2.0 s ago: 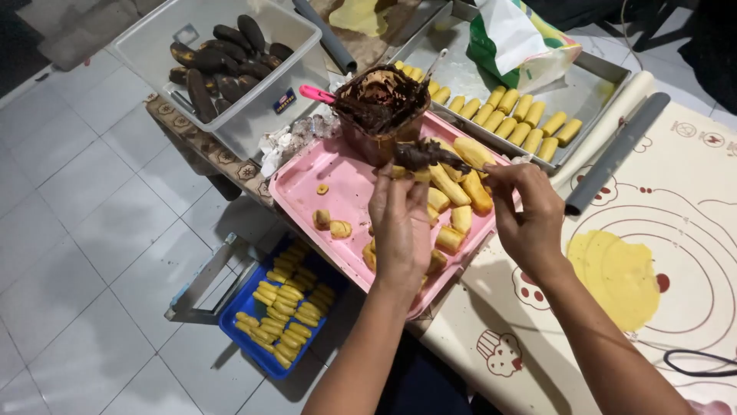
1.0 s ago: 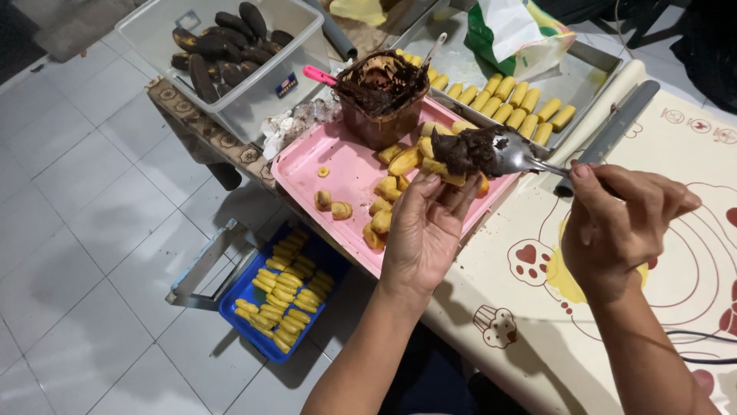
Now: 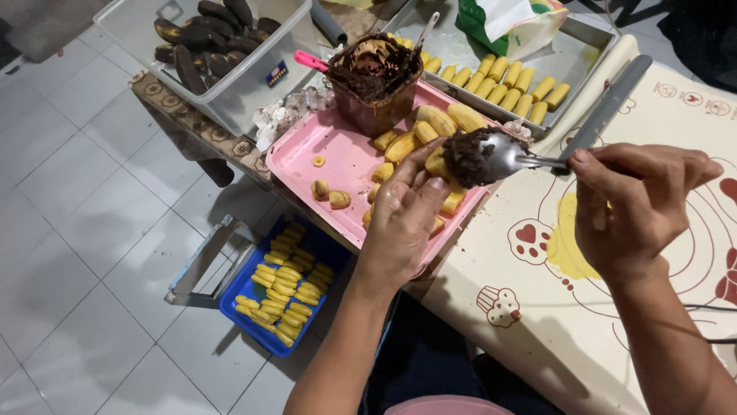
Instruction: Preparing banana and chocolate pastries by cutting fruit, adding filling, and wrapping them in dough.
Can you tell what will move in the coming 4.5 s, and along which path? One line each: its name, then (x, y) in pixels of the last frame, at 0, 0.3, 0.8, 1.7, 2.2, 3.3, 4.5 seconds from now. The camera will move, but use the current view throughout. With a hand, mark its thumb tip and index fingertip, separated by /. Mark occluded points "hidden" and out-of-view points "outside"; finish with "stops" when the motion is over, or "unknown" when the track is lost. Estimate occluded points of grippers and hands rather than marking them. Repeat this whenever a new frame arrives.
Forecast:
metal spoon: (524, 160) (518, 150) (499, 132) (524, 204) (515, 135) hidden hidden
chocolate-topped banana piece: (443, 168) (450, 172) (451, 172) (426, 177) (380, 180) (584, 253) (591, 270)
left hand: (443, 184)/(449, 140) (448, 188)/(455, 150) (452, 191)/(447, 154) (413, 196)/(433, 165) (368, 199)/(381, 179) (580, 247)/(578, 251) (589, 267)/(580, 257)
right hand: (577, 150)/(568, 167) (581, 135)/(564, 158) (559, 119)/(543, 132) (569, 201)/(567, 220) (551, 139)/(551, 148) (706, 315)/(706, 292) (717, 328)/(718, 305)

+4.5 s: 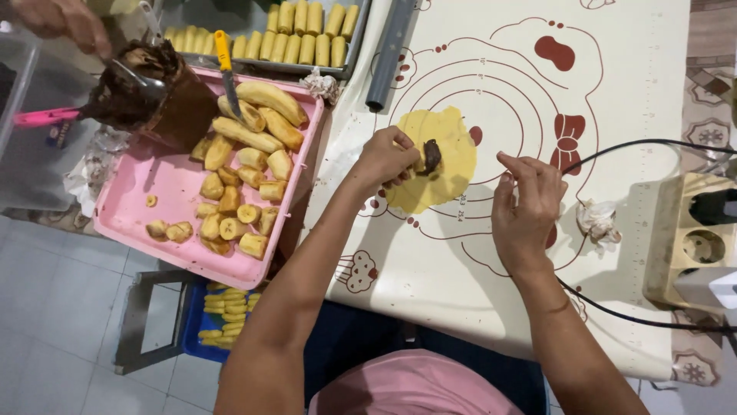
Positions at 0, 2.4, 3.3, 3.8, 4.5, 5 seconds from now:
small banana chunk: (179, 232) (169, 247) (151, 245) (187, 231) (182, 236) (184, 239)
yellow-handled knife: (227, 71) hidden (253, 228) (260, 238) (261, 240) (260, 244)
left hand: (413, 162)/(409, 153) (167, 260)/(156, 242) (148, 263)/(141, 247) (190, 248)/(176, 227) (184, 251)/(167, 235) (183, 253)/(172, 239)

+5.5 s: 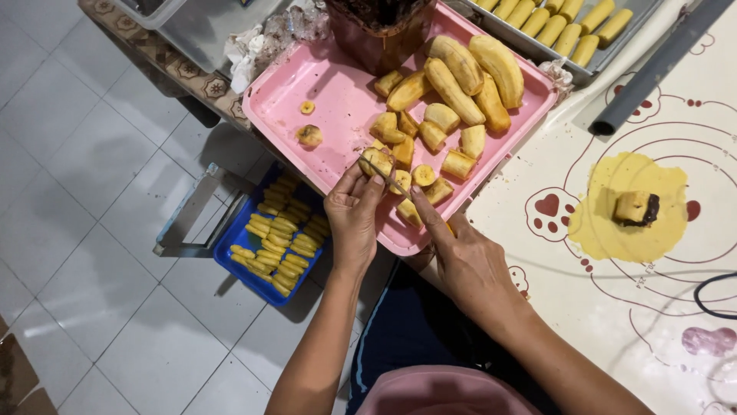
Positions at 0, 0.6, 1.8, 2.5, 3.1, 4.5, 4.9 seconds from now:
chocolate-topped banana piece: (636, 209) (636, 209) (636, 209) (636, 209) (636, 209) (650, 219) (648, 217)
small banana chunk: (375, 161) (376, 164) (374, 166) (419, 174) (681, 209) (633, 224) (636, 223)
yellow-handled knife: (415, 199) (415, 203) hidden (463, 168) stops
left hand: (384, 178)/(373, 157) (380, 180)/(371, 159) (381, 169)/(374, 158) (435, 172)/(430, 160) (394, 128)/(385, 123) (637, 223)/(632, 211) (636, 221)/(630, 212)
right hand: (434, 235)/(412, 190) (436, 237)/(412, 190) (442, 183)/(448, 147) (448, 184)/(447, 160) (705, 221)/(717, 216) (668, 234)/(672, 221) (680, 234)/(695, 224)

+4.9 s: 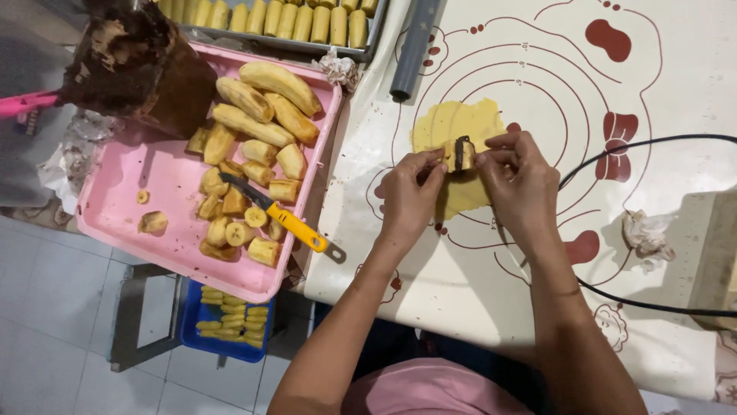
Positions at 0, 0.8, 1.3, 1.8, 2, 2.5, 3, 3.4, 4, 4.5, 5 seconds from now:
small banana chunk: (469, 153) (441, 145) (463, 155) stops
crumpled white tissue: (62, 169) (62, 169) (62, 169) (62, 169) (62, 169) (58, 183) (18, 208) (372, 266) (395, 271) (418, 285) (378, 297)
left hand: (444, 166)/(441, 156) (298, 68)/(290, 63) (315, 64)/(305, 55) (259, 12)/outside (200, 77)/(180, 40) (64, 204)/(64, 218) (6, 252)/outside (377, 294)/(364, 254) (417, 316)/(431, 286) (419, 305)/(426, 274) (375, 300)/(381, 293)
right hand: (482, 161)/(489, 145) (474, 144)/(469, 127) (484, 161)/(470, 150) (484, 176)/(475, 162) (477, 186)/(470, 172) (448, 189)/(439, 183) (383, 234)/(372, 214) (390, 282)/(385, 235) (412, 302)/(402, 290) (423, 307)/(409, 289) (390, 318)/(374, 298)

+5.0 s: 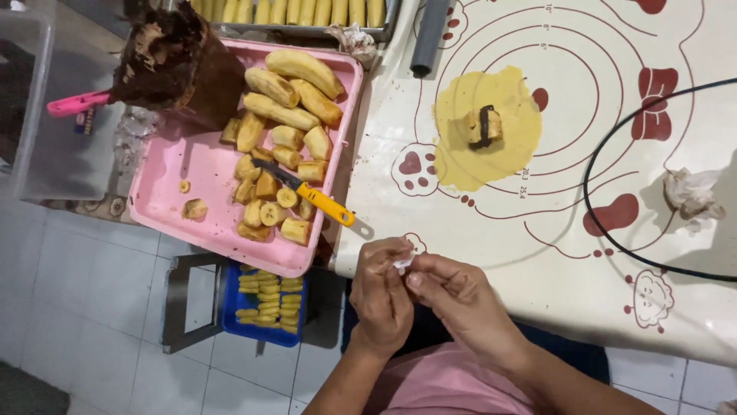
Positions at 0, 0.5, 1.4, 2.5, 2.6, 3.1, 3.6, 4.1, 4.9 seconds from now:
chocolate-topped banana piece: (478, 128) (478, 128) (478, 128) (478, 128) (478, 128) (478, 128) (466, 118) (468, 119) (470, 125)
crumpled white tissue: (403, 263) (433, 226) (444, 236) (345, 87) (326, 57) (326, 69) stops
left hand: (398, 261)/(403, 254) (455, 323)/(435, 249) (433, 268)/(438, 227) (350, 88)/(347, 81) (327, 61)/(326, 57) (434, 100)/(436, 109) (450, 106)/(449, 123) (461, 116)/(455, 126) (348, 172)/(351, 153)
right hand: (415, 283)/(400, 265) (440, 249)/(424, 225) (434, 255)/(432, 238) (494, 220)/(493, 197) (513, 211)/(511, 186) (528, 141)/(514, 131) (520, 135)/(495, 128) (520, 138)/(500, 128) (447, 224)/(438, 200)

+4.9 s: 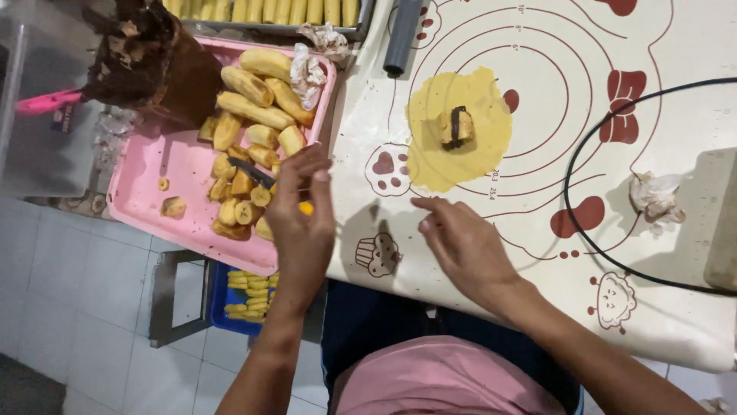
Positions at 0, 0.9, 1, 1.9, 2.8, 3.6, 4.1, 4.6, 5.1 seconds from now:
gray pipe rolling pin: (405, 25) (405, 25) (405, 25) (334, 164) (423, 172) (437, 173) (428, 174) (420, 171) (440, 199)
left hand: (320, 171)/(324, 152) (274, 164)/(262, 139) (334, 99)/(324, 68) (232, 225)/(203, 220) (404, 88)/(399, 67) (437, 92)/(434, 63) (431, 92)/(426, 63) (390, 79)/(372, 40) (425, 98)/(400, 69)
right hand: (423, 223)/(415, 199) (362, 209)/(358, 186) (392, 222)/(384, 200) (412, 252)/(414, 235) (421, 234)/(447, 208) (430, 232)/(463, 193) (416, 233)/(450, 190) (416, 239)/(446, 194) (434, 267)/(465, 222)

